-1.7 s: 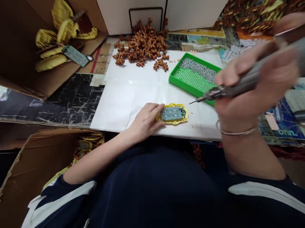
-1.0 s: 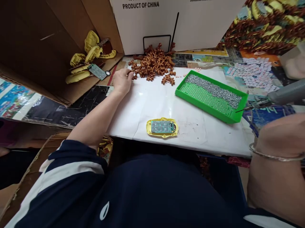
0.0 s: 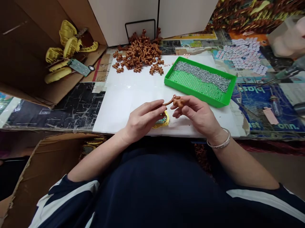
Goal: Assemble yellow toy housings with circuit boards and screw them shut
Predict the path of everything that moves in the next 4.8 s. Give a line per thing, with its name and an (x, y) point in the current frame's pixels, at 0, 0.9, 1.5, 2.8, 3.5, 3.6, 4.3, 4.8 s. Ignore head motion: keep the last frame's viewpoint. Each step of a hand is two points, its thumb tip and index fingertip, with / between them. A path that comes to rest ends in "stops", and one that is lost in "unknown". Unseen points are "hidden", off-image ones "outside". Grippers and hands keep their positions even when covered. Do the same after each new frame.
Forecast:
yellow toy housing with circuit board: (160, 119) (160, 119) (158, 118) (159, 117) (159, 117) (160, 117) (115, 120) (69, 177)
brown plastic antler piece: (175, 101) (173, 104) (173, 115) (172, 119) (172, 118) (172, 119) (128, 110) (71, 165)
left hand: (161, 116)/(167, 110) (168, 121)/(173, 116) (161, 124)/(160, 114) (161, 123)/(160, 114) (161, 123)/(161, 114) (161, 123)/(161, 114) (124, 127)/(113, 111) (72, 160)/(66, 165)
right hand: (181, 107)/(174, 102) (168, 109)/(170, 108) (166, 118)/(169, 118) (168, 109)/(166, 112) (165, 110)/(170, 110) (165, 110)/(170, 110) (174, 108)/(174, 110) (167, 111)/(167, 113)

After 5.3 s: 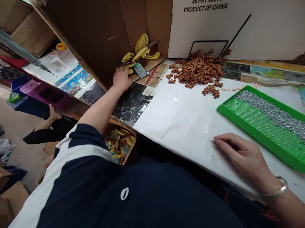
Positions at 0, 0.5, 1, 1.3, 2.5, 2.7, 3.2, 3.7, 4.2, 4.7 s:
yellow toy housing: (128, 71) (138, 70) (195, 126) (186, 128) (187, 136) stops
green and brown circuit board: hidden hidden (211, 146) (206, 148) (216, 131) (193, 118) (166, 127) (169, 127) (170, 128) (179, 132)
small round black speaker: hidden hidden (218, 166) (199, 161) (221, 154) (211, 144) (193, 137) (192, 136) (190, 137) (197, 141)
left hand: (133, 74)/(130, 72) (137, 72)/(134, 70) (193, 122)/(185, 118) (182, 124)/(183, 114) (216, 132)/(216, 126) (197, 124)/(186, 114) (169, 127)/(157, 124) (173, 128)/(161, 128) (171, 128)/(162, 129) (175, 128)/(176, 132)
right hand: (215, 139)/(214, 142) (216, 140)/(212, 142) (229, 139)/(224, 139) (201, 166)/(198, 159) (223, 154)/(217, 152) (211, 143)/(205, 141) (195, 137)/(192, 137) (199, 136)/(192, 136) (197, 137)/(190, 139) (187, 127)/(180, 114)

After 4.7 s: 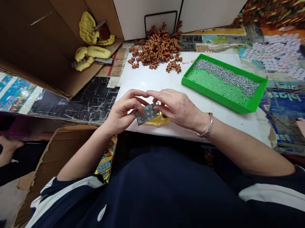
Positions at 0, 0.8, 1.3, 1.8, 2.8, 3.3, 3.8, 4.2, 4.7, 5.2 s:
green and brown circuit board: (148, 113) (174, 101) (175, 102) (178, 106) (174, 109) (172, 107) (168, 110) (169, 108) (162, 108) (160, 114)
left hand: (143, 111)/(143, 114) (167, 116)/(163, 118) (164, 115)/(161, 118) (161, 116)/(158, 121) (162, 119)/(163, 121) (163, 125)/(162, 123) (165, 126)/(162, 123) (164, 125)/(163, 122) (163, 126)/(163, 123) (154, 124)/(154, 101)
right hand: (154, 106)/(144, 95) (174, 110)/(179, 107) (174, 109)/(178, 107) (179, 107)/(176, 106) (173, 108)/(177, 112) (171, 106)/(178, 111) (169, 109)/(175, 113) (169, 107)/(175, 111) (165, 107)/(167, 110) (163, 110)/(156, 103)

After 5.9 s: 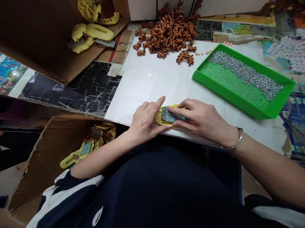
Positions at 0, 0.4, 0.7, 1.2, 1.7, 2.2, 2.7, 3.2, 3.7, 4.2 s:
yellow toy housing: (171, 117) (170, 116) (170, 116) (170, 116) (169, 116) (178, 114) (182, 118) (202, 124) (203, 123) (200, 123)
green and brown circuit board: (172, 115) (171, 115) (171, 115) (171, 115) (170, 116) (181, 115) (183, 117) (203, 122) (204, 122) (200, 122)
small round black speaker: hidden hidden hidden hidden hidden hidden (192, 119) (212, 125) (212, 125) (209, 124)
left hand: (173, 127)/(166, 97) (173, 127)/(165, 96) (173, 127)/(165, 96) (173, 127)/(165, 96) (177, 129)/(170, 105) (183, 129)/(179, 117) (176, 122)/(182, 119) (195, 127)/(203, 124) (196, 127)/(201, 126) (193, 126)/(198, 127)
right hand: (173, 120)/(167, 110) (173, 124)/(168, 112) (174, 125)/(171, 111) (173, 125)/(171, 115) (173, 121)/(174, 118) (180, 124)/(178, 110) unknown

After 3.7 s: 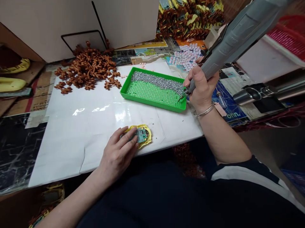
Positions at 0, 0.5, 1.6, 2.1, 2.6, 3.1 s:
gray electric screwdriver: (234, 42) (197, 80) (162, 94) (235, 43) (230, 45) (226, 46)
left hand: (135, 142)/(138, 139) (133, 143)/(139, 140) (134, 143)/(139, 141) (127, 145)/(135, 138) (132, 140)/(139, 134) (134, 140)/(139, 134)
right hand: (193, 64)/(190, 58) (189, 52)/(185, 52) (126, 115)/(140, 104) (196, 56)/(204, 58) (189, 68)/(199, 63) (191, 64)/(200, 61)

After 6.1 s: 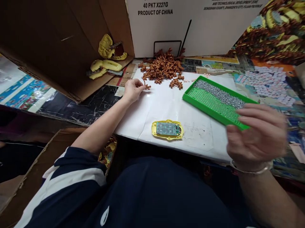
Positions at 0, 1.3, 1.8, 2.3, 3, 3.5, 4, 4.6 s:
yellow toy housing: (167, 130) (175, 130) (174, 129) (174, 129) (72, 146) hidden hidden hidden
green and brown circuit board: (167, 129) (175, 130) (175, 129) (174, 129) (71, 147) hidden hidden hidden
brown plastic antler piece: (146, 85) (186, 128) (186, 130) (186, 133) (75, 133) hidden hidden hidden
yellow toy housing with circuit board: (97, 69) (97, 69) (97, 69) (97, 69) (97, 69) (97, 69) (97, 64) (81, 54)
left hand: (146, 87)/(143, 88) (177, 136)/(177, 130) (176, 135)/(176, 131) (176, 134)/(176, 132) (87, 143)/(69, 138) (91, 132)/(77, 130) (102, 69)/(94, 61) (68, 47)/(67, 47)
right hand: (218, 117)/(223, 117) (183, 133)/(186, 138) (186, 125)/(190, 126) (180, 123)/(183, 126) (180, 122)/(181, 119) (179, 124)/(179, 123) (179, 124)/(178, 125) (178, 124)/(177, 125)

